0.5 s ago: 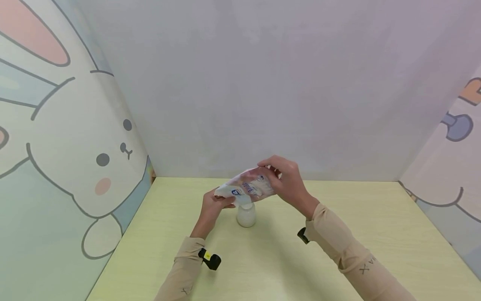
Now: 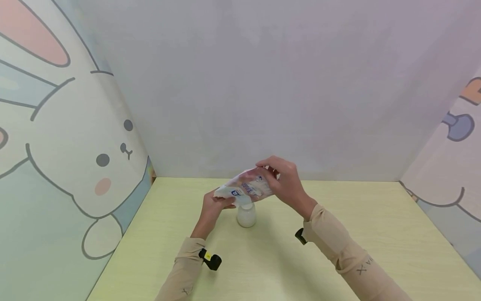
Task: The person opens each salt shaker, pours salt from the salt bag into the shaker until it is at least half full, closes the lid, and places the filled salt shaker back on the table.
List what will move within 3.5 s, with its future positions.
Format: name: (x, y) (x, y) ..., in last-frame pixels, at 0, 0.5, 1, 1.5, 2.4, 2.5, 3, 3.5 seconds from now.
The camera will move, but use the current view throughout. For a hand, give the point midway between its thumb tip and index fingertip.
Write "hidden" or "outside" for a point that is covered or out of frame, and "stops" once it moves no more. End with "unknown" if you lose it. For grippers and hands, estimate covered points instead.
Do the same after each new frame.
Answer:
pink and white salt bag: (248, 186) (248, 187) (247, 187) (253, 189) (271, 194) (273, 194) (278, 198) (283, 207)
left hand: (233, 197) (233, 197) (233, 197) (233, 195) (247, 185) (250, 183) (264, 179) (279, 185)
right hand: (258, 171) (259, 171) (259, 171) (271, 174) (301, 193) (302, 196) (304, 206) (305, 212)

